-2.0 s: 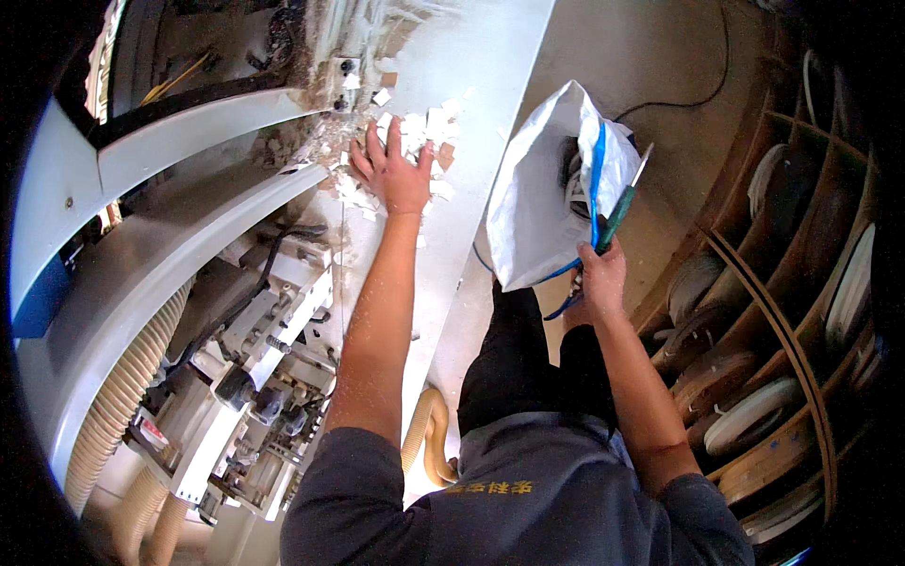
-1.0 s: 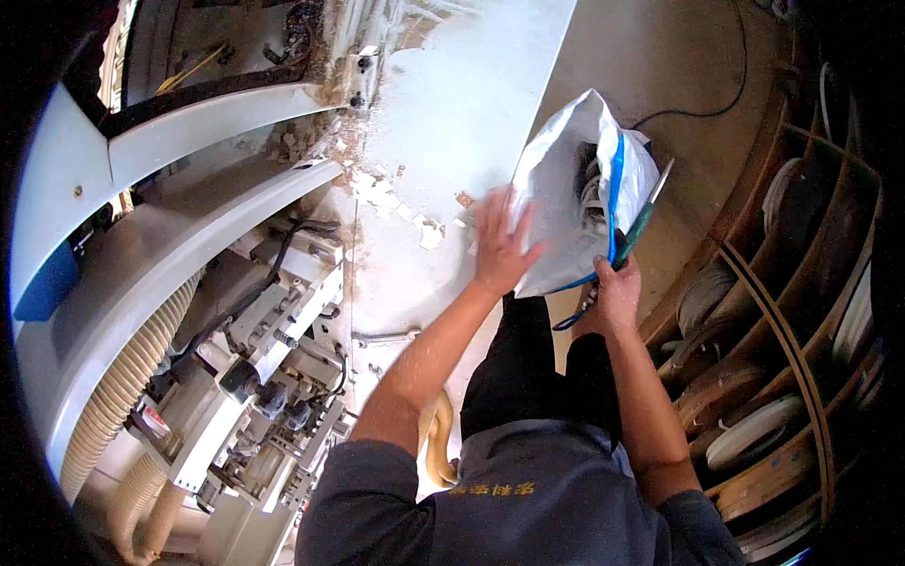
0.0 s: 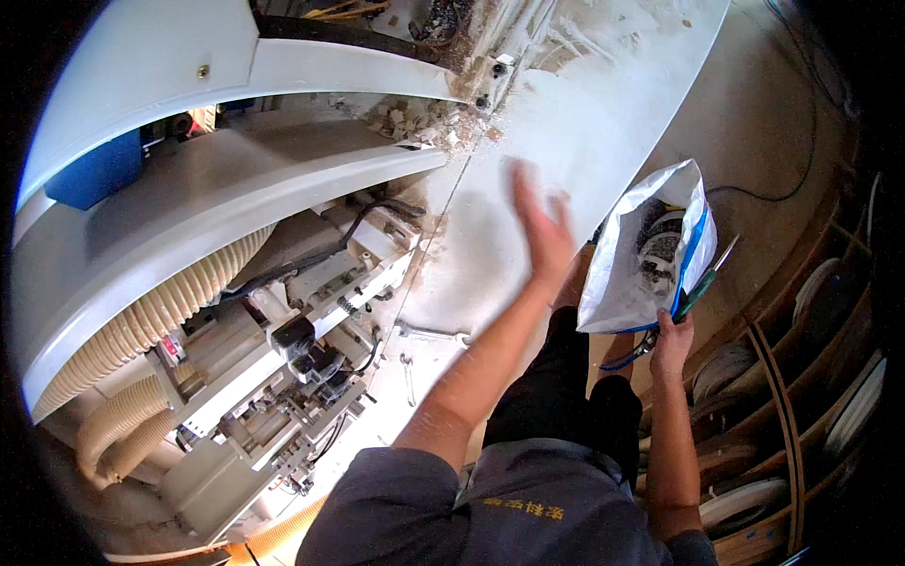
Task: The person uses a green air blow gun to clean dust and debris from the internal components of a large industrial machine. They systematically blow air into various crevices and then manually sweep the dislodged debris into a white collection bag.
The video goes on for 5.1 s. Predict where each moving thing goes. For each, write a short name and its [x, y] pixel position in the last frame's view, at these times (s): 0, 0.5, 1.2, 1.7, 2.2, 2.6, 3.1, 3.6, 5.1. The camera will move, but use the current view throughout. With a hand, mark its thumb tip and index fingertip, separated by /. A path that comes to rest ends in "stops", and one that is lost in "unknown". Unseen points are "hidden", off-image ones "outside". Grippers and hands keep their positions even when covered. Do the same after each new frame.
white collection bag with blue stripe: [648, 249] [648, 258] [650, 257] [647, 258] [648, 257] [648, 256] [646, 256] [649, 255] [686, 256]
green air blow gun with blue hose: [696, 293] [692, 295] [693, 298] [693, 299] [695, 298] [693, 296] [692, 294] [690, 296] [776, 338]
pile of white and brown scraps: [410, 119] [451, 136] [487, 150] [487, 150] [487, 150] [487, 150] [487, 150] [502, 145] hidden
left hand: [560, 203]/[531, 172] [429, 121]/[416, 111] [429, 143]/[419, 140] [417, 126]/[415, 127] [429, 153]/[421, 150] [423, 140]/[419, 143] [429, 124]/[422, 129] [523, 133]/[479, 117] [677, 295]/[693, 266]
right hand: [661, 310]/[665, 302] [659, 313]/[665, 303] [659, 315]/[665, 305] [660, 316]/[668, 303] [661, 313]/[667, 305] [660, 315]/[669, 300] [659, 313]/[666, 299] [657, 312]/[661, 303] [750, 341]/[751, 338]

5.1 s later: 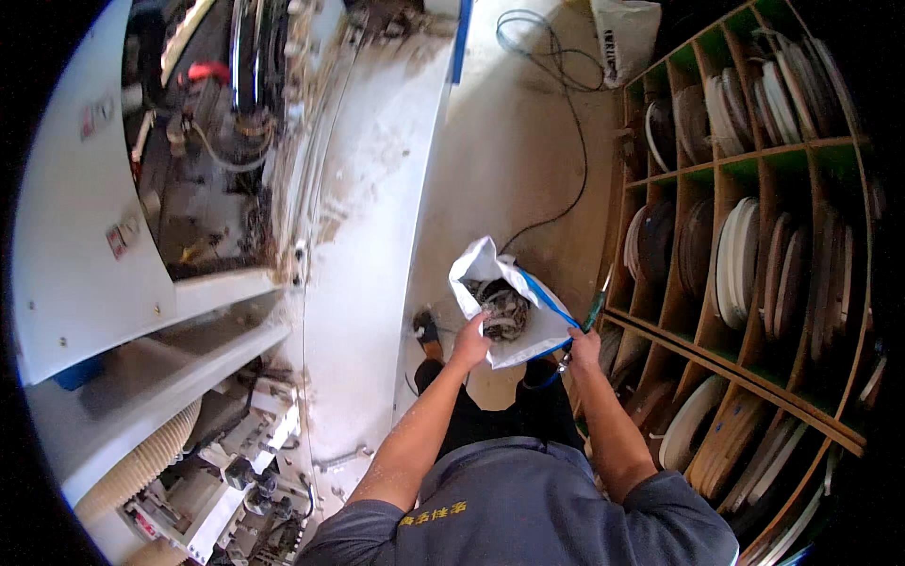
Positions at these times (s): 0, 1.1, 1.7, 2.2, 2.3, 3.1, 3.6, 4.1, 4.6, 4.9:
white collection bag with blue stripe: [509, 304] [499, 68] stops
green air blow gun with blue hose: [595, 308] [635, 276] [552, 346] [525, 489] [511, 502] [453, 261] [338, 190] [232, 183] [273, 180] [328, 263]
left hand: [486, 338]/[488, 311] [461, 351]/[448, 338] [507, 519]/[501, 514] [445, 519]/[440, 501] [435, 521]/[429, 503] [515, 471]/[518, 466] [499, 455]/[499, 448] [550, 428]/[550, 415] [582, 386]/[580, 377] [553, 390]/[548, 380]
right hand: [572, 327]/[574, 324] [642, 281]/[642, 288] [554, 357]/[563, 346] [536, 487]/[529, 467] [531, 504]/[514, 484] [458, 257]/[464, 265] [337, 196]/[346, 204] [225, 174]/[243, 187] [271, 182]/[292, 183] [333, 257]/[337, 258]

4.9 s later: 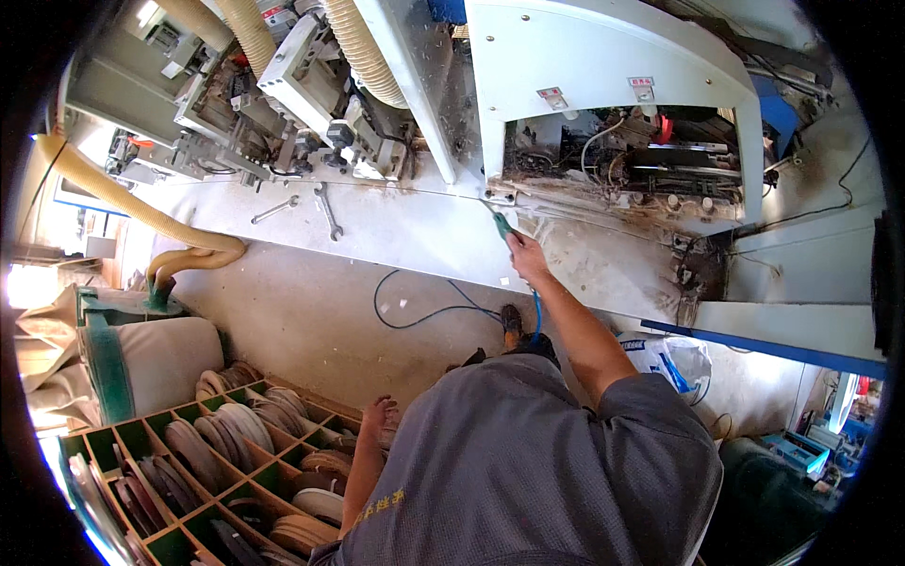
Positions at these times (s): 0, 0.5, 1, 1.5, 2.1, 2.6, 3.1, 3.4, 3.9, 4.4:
green air blow gun with blue hose: [505, 229] [574, 224] [561, 302] [505, 220] [638, 166] [649, 164] [578, 168] [586, 161] [567, 179] [586, 203]
left hand: [384, 399]/[391, 396] [379, 422]/[381, 419] [386, 420]/[390, 417] [390, 422]/[394, 419] [394, 436]/[398, 432] [399, 419]/[402, 415] [412, 425]/[410, 421] [417, 457]/[419, 455] [411, 444]/[414, 442] [405, 435]/[408, 432]
right hand: [510, 235]/[507, 235] [596, 218]/[588, 231] [564, 299]/[562, 305] [503, 228]/[505, 219] [646, 162]/[633, 171] [657, 165]/[653, 177] [570, 172]/[573, 181] [581, 155]/[580, 163] [561, 183]/[573, 176] [587, 204]/[584, 205]

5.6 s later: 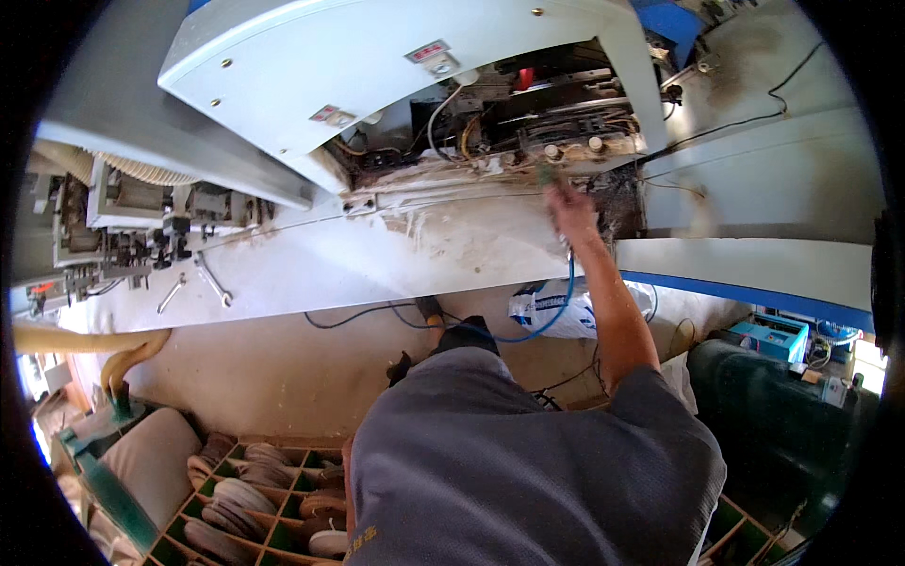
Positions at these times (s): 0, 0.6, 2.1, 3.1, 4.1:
green air blow gun with blue hose: [547, 178] [598, 139] [389, 349] [242, 492] [235, 386]
right hand: [554, 186]/[558, 177] [597, 151]/[589, 151] [403, 352]/[407, 338] [245, 497]/[245, 486] [236, 396]/[240, 384]

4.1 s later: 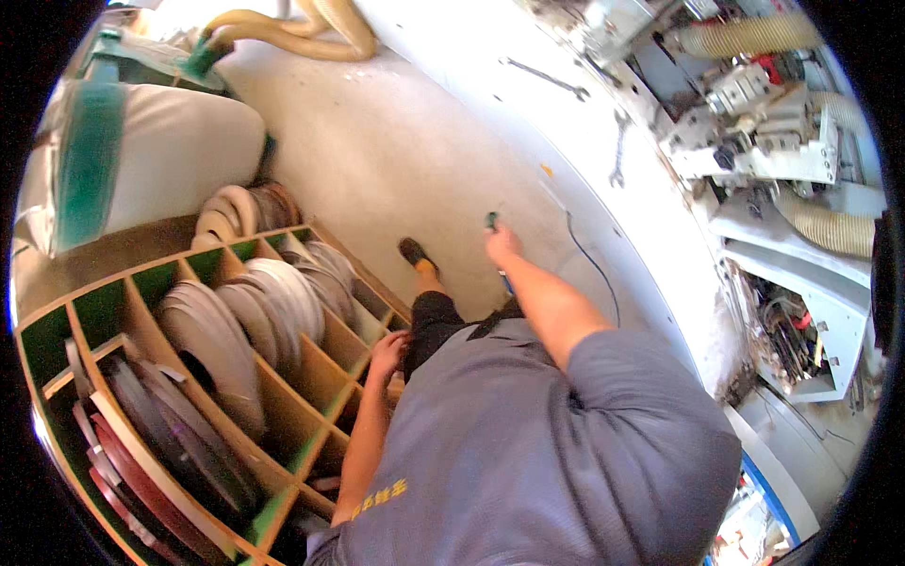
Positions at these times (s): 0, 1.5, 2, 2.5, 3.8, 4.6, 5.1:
green air blow gun with blue hose: [492, 224] [185, 88] [231, 100] [276, 69] outside outside outside
left hand: [404, 333]/[409, 330] [194, 86]/[195, 94] [233, 96]/[236, 102] [275, 65]/[278, 71] outside outside [304, 63]/[307, 69]
right hand: [486, 235]/[494, 227] [405, 210]/[437, 205] [357, 198]/[382, 188] [344, 200]/[371, 191] [369, 212]/[394, 215] outside outside

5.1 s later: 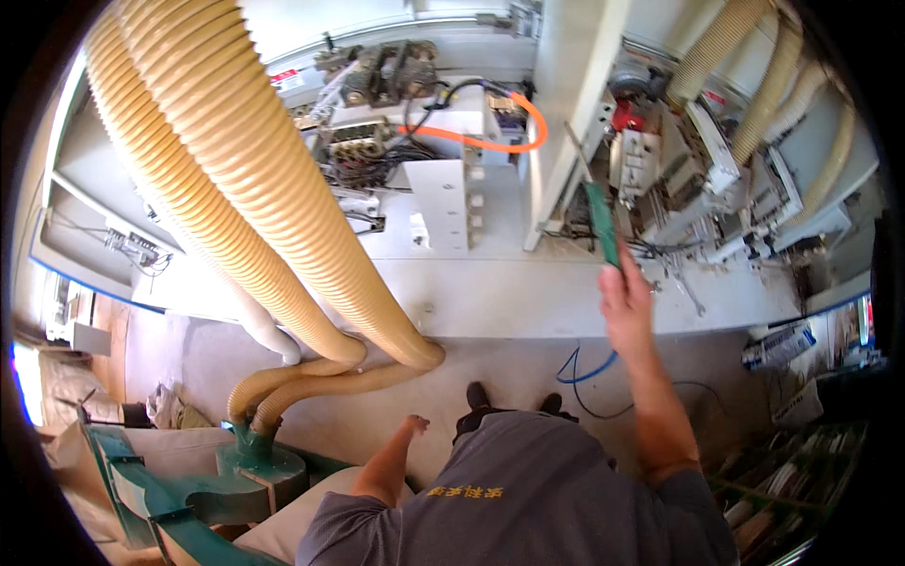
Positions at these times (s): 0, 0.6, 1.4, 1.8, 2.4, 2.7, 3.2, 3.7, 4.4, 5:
green air blow gun with blue hose: [601, 219] [344, 76] [549, 137] [527, 383] [634, 132] [686, 79] [743, 102] [766, 138] [803, 217] [722, 145]
left hand: [425, 419]/[429, 421] [435, 377]/[439, 378] [426, 386]/[429, 387] [454, 371]/[459, 368] [440, 389]/[442, 390] [436, 423]/[441, 423] [442, 409]/[445, 406] [441, 411]/[446, 409] [437, 402]/[441, 399] [434, 389]/[438, 389]
right hand: [607, 270]/[614, 236] [371, 70]/[368, 78] [559, 160]/[564, 139] [559, 386]/[566, 398] [651, 153]/[641, 148] [692, 94]/[683, 88] [741, 105]/[738, 108] [768, 146]/[768, 153] [801, 214]/[801, 222] [735, 161]/[732, 161]

